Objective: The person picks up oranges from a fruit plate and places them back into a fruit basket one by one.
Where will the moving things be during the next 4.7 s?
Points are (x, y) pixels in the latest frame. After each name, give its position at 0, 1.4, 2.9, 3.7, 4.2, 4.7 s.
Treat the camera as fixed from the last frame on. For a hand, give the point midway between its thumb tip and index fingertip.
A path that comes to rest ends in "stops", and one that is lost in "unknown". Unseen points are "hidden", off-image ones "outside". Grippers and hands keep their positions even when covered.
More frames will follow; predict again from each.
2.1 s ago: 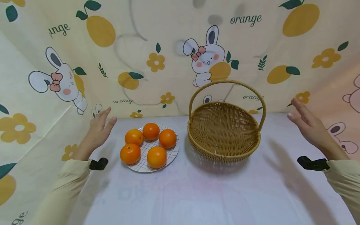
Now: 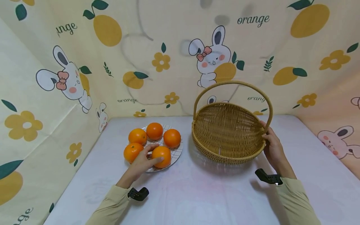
orange: (161, 157) (201, 127) (230, 120) (232, 133) stops
left hand: (164, 151) (204, 121) (235, 116) (237, 129) (235, 129) (237, 122)

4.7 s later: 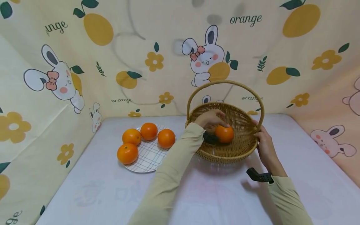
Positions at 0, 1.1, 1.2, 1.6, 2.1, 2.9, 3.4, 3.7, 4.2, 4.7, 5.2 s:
orange: (166, 138) (166, 138) (166, 138) (166, 138) (166, 139) (167, 139) (169, 126) (179, 124) (201, 116) (213, 109) (214, 107)
left hand: (230, 121) (180, 112) (174, 115) (163, 127) (167, 134) (169, 135) (172, 123) (182, 120) (204, 112) (218, 104) (218, 102)

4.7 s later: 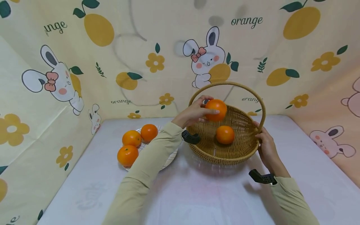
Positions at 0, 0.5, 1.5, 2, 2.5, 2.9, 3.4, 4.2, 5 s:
orange: (215, 111) (215, 108) (214, 118) (213, 123) (213, 127) (214, 128) (223, 134) stops
left hand: (219, 105) (219, 103) (218, 114) (217, 118) (217, 123) (218, 124) (218, 121) (226, 112) (209, 116)

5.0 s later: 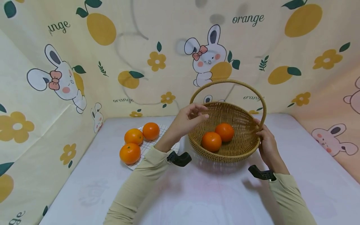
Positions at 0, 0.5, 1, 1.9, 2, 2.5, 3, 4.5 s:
orange: (130, 153) (130, 153) (130, 153) (131, 154) (130, 154) (131, 152) (143, 145) (213, 115)
left hand: (210, 114) (163, 113) (135, 124) (133, 147) (133, 149) (134, 147) (145, 139) (218, 109)

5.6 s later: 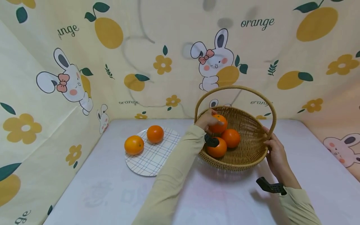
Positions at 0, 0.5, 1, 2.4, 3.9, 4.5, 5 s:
orange: (218, 124) (215, 129) (216, 131) (222, 133) stops
left hand: (224, 118) (221, 123) (221, 126) (228, 113) (136, 122) (135, 137) (138, 141)

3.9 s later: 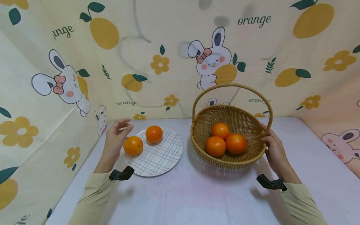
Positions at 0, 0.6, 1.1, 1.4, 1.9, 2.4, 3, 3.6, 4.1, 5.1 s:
yellowish orange: (133, 146) (133, 146) (135, 145) (135, 145) (143, 140) (166, 132) (203, 131) (225, 134) (233, 145) (234, 156)
left hand: (135, 122) (133, 138) (137, 141) (136, 141) (144, 135) (168, 128) (205, 126) (230, 128) (237, 139) (239, 149)

